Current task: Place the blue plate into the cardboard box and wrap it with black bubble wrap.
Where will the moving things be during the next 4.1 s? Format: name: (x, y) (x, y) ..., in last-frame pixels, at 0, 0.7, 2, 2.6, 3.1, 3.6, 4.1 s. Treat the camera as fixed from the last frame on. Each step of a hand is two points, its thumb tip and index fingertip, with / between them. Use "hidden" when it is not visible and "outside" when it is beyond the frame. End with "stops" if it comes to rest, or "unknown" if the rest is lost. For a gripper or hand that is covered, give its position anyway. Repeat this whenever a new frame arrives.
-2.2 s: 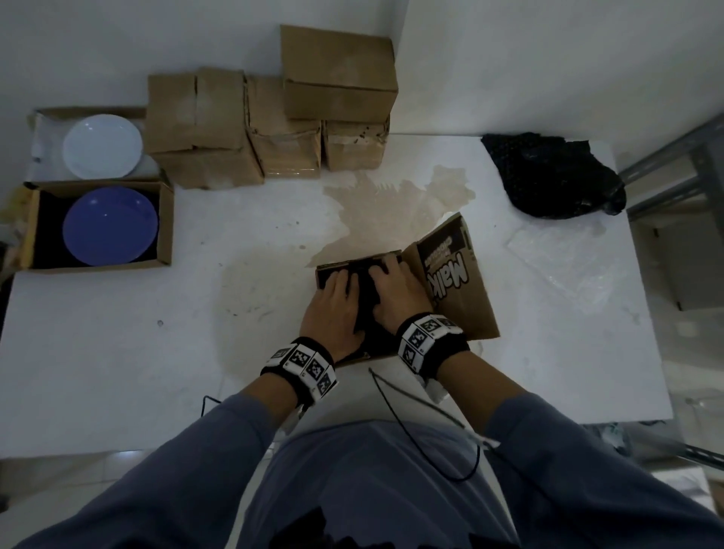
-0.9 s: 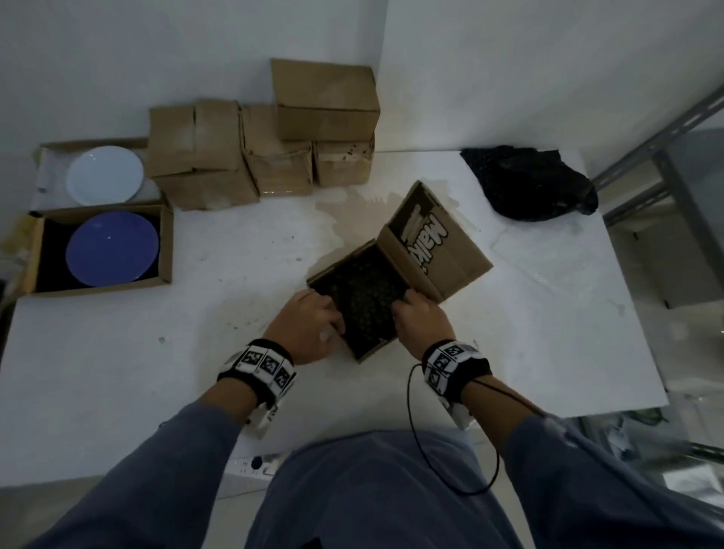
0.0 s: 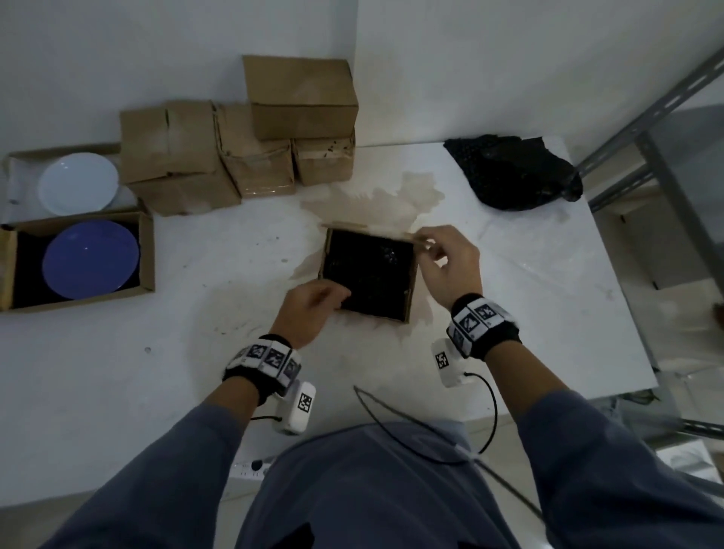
square cardboard box with white label: (368, 273) (366, 272) (366, 272) (367, 269) (372, 263) (361, 265) (322, 246)
left hand: (341, 290)/(347, 296) (351, 301)/(357, 323) (360, 328)/(350, 323) (360, 309)/(306, 274) (358, 308)/(357, 261) (346, 326)/(344, 279) (299, 303)/(301, 265)
right hand: (423, 250)/(418, 236) (386, 323)/(396, 296) (385, 317)/(393, 297) (369, 320)/(393, 295) (368, 318)/(395, 292) (385, 301)/(400, 267) (344, 276)/(352, 242)

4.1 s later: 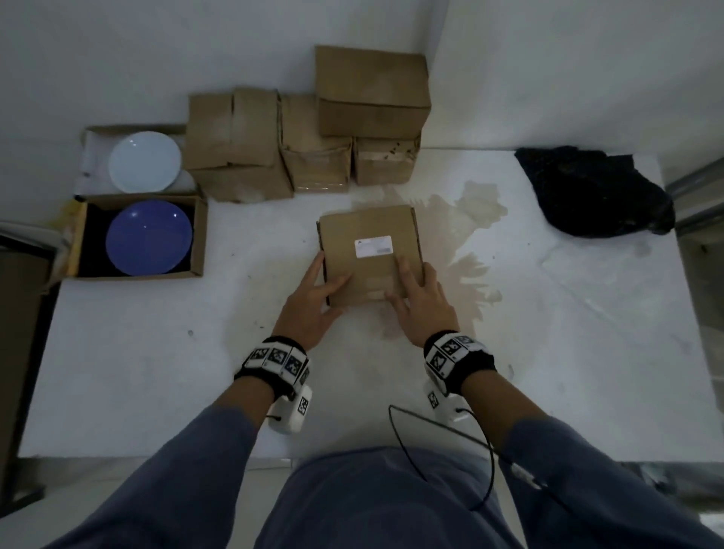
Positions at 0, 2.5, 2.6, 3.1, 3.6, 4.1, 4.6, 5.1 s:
square cardboard box with white label: (370, 255) (384, 222) stops
cardboard box with yellow inner lid: (137, 237) hidden hidden hidden hidden (355, 339) (387, 336) (429, 337)
blue plate: (148, 237) hidden hidden hidden hidden (401, 337) (436, 332) (496, 337)
black bubble wrap sheet: (595, 191) (595, 191) (595, 191) (595, 191) (595, 191) (595, 191) (594, 191) (581, 179)

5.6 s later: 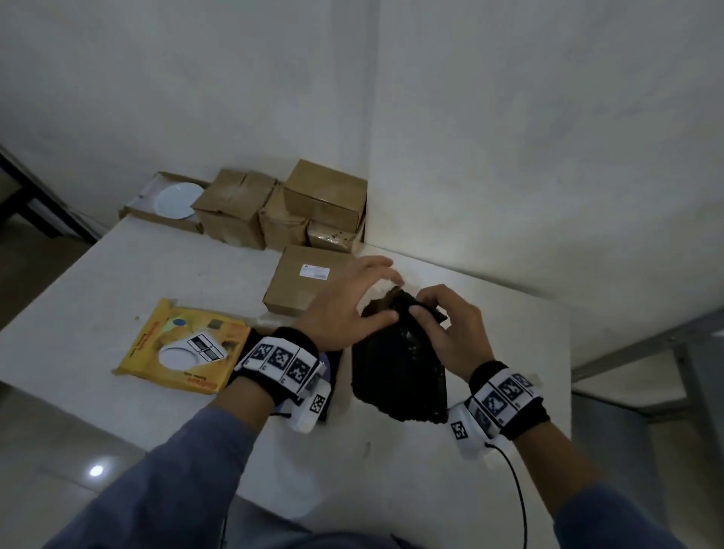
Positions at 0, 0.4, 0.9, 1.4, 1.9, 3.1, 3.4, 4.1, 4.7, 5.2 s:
black bubble wrap sheet: (397, 362) (370, 346) (383, 356) (385, 336) (386, 339) (400, 350) (384, 338) (295, 375) (289, 374) (296, 383)
left hand: (395, 312)/(399, 283) (373, 302)/(385, 276) (345, 317)/(334, 303) (327, 295)/(336, 280) (332, 285)/(335, 276) (363, 341)/(364, 323) (357, 318)/(362, 320) (234, 373)/(230, 362) (239, 394)/(264, 353) (252, 394)/(278, 339)
right hand: (414, 307)/(418, 307) (390, 315)/(389, 308) (405, 320)/(412, 314) (446, 309)/(434, 304) (448, 314)/(447, 324) (447, 294)/(443, 297) (417, 296)/(437, 270) (308, 395)/(307, 377) (283, 405)/(296, 355) (283, 407)/(312, 349)

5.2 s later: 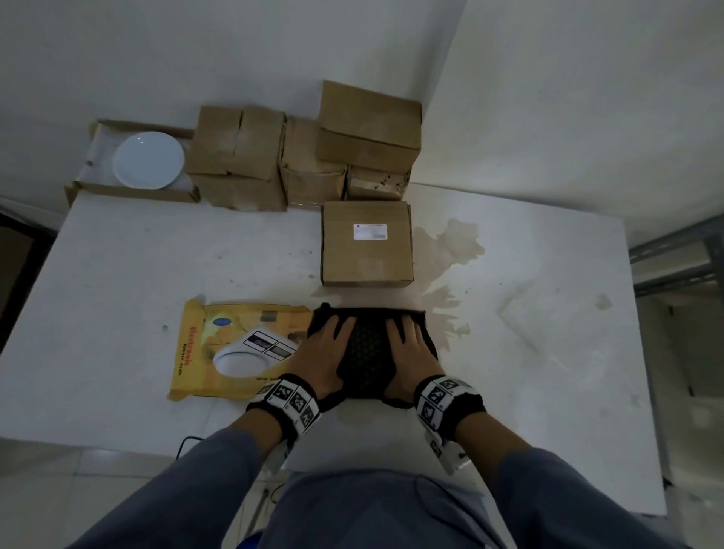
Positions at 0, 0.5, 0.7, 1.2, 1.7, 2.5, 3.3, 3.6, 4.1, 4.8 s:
left hand: (342, 382)/(350, 318) (341, 376)/(350, 311) (342, 376)/(351, 310) (344, 367)/(350, 318) (345, 368)/(352, 318) (344, 371)/(355, 323) (340, 386)/(347, 323) (342, 381)/(348, 321) (344, 384)/(357, 323) (337, 393)/(363, 340)
right hand: (380, 388)/(389, 320) (376, 362)/(390, 315) (376, 357)/(391, 313) (380, 342)/(393, 307) (381, 336)/(394, 319) (384, 340)/(402, 339) (401, 351)/(400, 320) (407, 353)/(403, 323) (406, 357)/(403, 327) (411, 391)/(394, 348)

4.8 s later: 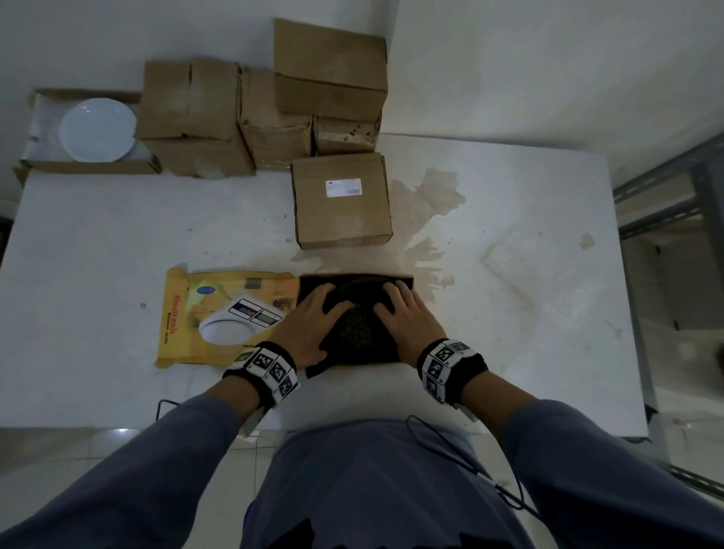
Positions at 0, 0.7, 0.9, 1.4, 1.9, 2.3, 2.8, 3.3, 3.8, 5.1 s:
cardboard box with yellow inner lid: (303, 320) (303, 320) (303, 320) (303, 320) (303, 320) (316, 314) (316, 317) (313, 326) (311, 320) (311, 320)
black bubble wrap sheet: (358, 320) (358, 320) (358, 318) (356, 317) (356, 317) (355, 315) (353, 318) (343, 349) (341, 349) (337, 355)
left hand: (325, 354)/(347, 300) (325, 359)/(347, 309) (320, 357)/(344, 318) (313, 359)/(336, 308) (299, 351)/(313, 339) (340, 341)/(341, 340) (372, 356)/(337, 337) (330, 362)/(302, 329) (323, 355)/(301, 327) (314, 355)/(290, 342)
right hand: (399, 345)/(379, 305) (402, 365)/(391, 333) (407, 364)/(393, 332) (405, 350)/(384, 321) (412, 350)/(406, 322) (391, 318)/(387, 293) (401, 281)/(388, 276) (372, 334)/(362, 320) (345, 339)/(320, 306) (348, 363)/(308, 322)

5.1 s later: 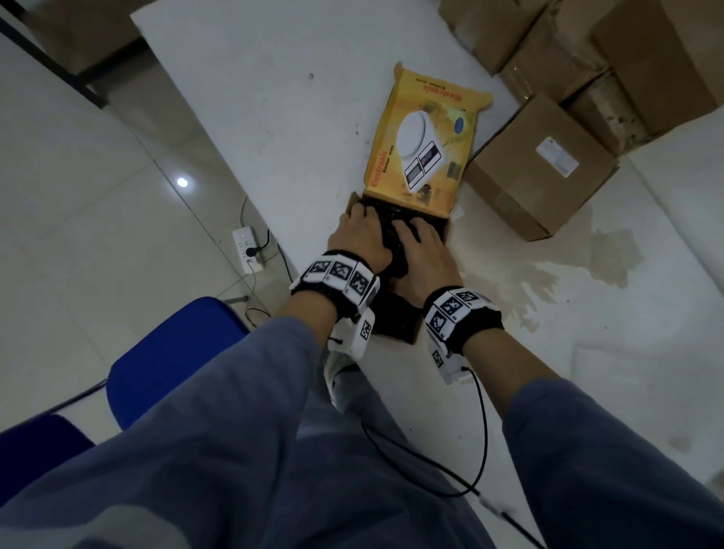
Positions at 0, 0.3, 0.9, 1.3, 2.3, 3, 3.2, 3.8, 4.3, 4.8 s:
cardboard box with yellow inner lid: (403, 226) (403, 226) (403, 226) (403, 226) (403, 226) (379, 166) (377, 165) (358, 185) (355, 211) (354, 212)
black bubble wrap sheet: (390, 269) (382, 268) (382, 268) (382, 267) (372, 214) (358, 205) (358, 205) (358, 205) hidden hidden
left hand: (379, 246)/(372, 219) (340, 292)/(362, 251) (348, 312)/(352, 286) (347, 316)/(364, 244) (342, 265)/(371, 175) (326, 138)/(330, 107) (340, 118)/(338, 115) (295, 76)/(320, 92) (308, 216)/(311, 195) (301, 236)/(298, 220)
right hand: (391, 283)/(401, 222) (388, 290)/(399, 223) (382, 314)/(396, 230) (389, 330)/(390, 235) (398, 275)/(379, 182) (431, 123)/(453, 112) (427, 129)/(428, 111) (454, 127)/(425, 129) (388, 238)/(400, 211) (383, 259)/(395, 239)

